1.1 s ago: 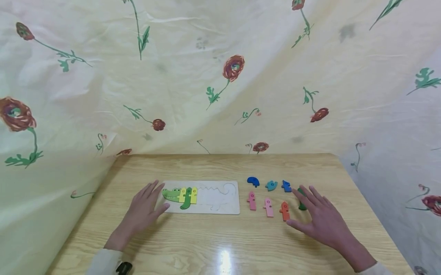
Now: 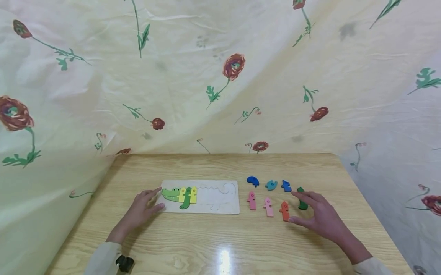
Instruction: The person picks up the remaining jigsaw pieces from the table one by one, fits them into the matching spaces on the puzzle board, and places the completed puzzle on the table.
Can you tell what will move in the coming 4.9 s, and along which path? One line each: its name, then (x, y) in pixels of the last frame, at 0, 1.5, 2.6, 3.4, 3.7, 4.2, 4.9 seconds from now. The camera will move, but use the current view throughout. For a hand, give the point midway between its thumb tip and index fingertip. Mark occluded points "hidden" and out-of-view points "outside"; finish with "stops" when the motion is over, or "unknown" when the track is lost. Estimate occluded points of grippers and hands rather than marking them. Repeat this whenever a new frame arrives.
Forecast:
orange jigsaw piece: (285, 211) (285, 211) (285, 211) (285, 204) (280, 198) (267, 191) (248, 185)
right hand: (298, 206) (292, 211) (291, 212) (291, 205) (286, 200) (273, 192) (254, 185)

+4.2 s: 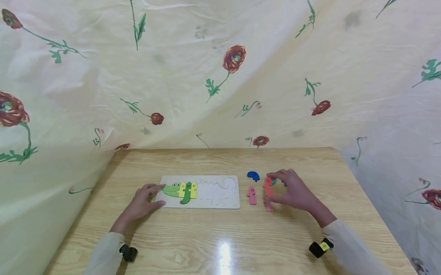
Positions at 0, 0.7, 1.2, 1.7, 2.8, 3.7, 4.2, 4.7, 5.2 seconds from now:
orange jigsaw piece: (268, 186) (249, 180) (239, 179) (227, 179) (208, 184) (201, 187) (200, 190) stops
right hand: (274, 188) (255, 181) (244, 179) (232, 179) (213, 185) (206, 188) stops

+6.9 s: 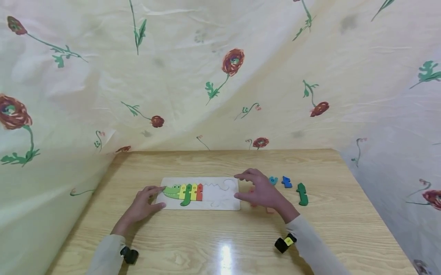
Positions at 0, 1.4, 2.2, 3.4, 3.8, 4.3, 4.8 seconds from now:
light pink jigsaw piece: (269, 210) (269, 210) (269, 210) (268, 203) (265, 199) (256, 193) (245, 187)
right hand: (242, 187) (273, 198) (275, 204) (274, 204) (271, 200) (262, 194) (252, 188)

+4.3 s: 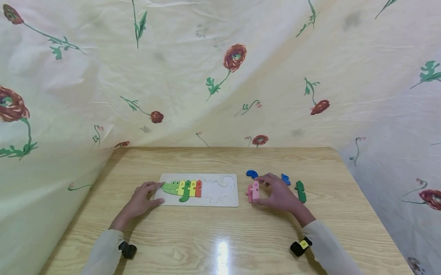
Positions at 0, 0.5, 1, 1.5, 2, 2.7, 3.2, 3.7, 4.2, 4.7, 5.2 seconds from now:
light pink jigsaw piece: (256, 190) (245, 185) (233, 181) (221, 182) (213, 185) (208, 184) (205, 187) stops
right hand: (261, 191) (251, 186) (238, 182) (226, 183) (218, 185) (213, 185) stops

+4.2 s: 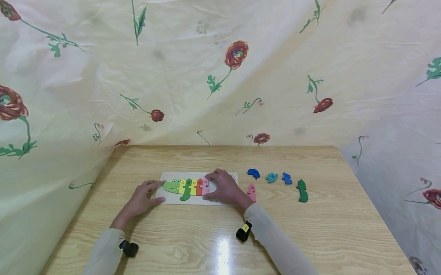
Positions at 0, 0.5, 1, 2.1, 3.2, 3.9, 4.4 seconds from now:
right hand: (210, 187) (210, 188) (212, 186) (248, 178) (262, 191) (260, 192) (259, 194)

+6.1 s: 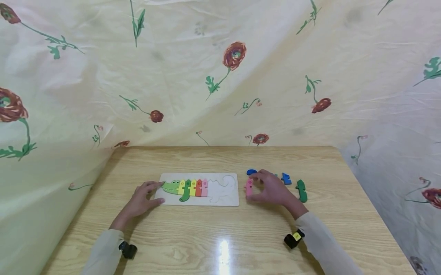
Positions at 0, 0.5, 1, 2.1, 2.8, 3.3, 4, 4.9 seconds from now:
dark pink jigsaw piece: (249, 188) (243, 185) (235, 182) (217, 183) (211, 186) stops
right hand: (255, 189) (249, 186) (241, 183) (223, 184) (217, 187) (217, 188) (216, 189) (220, 184)

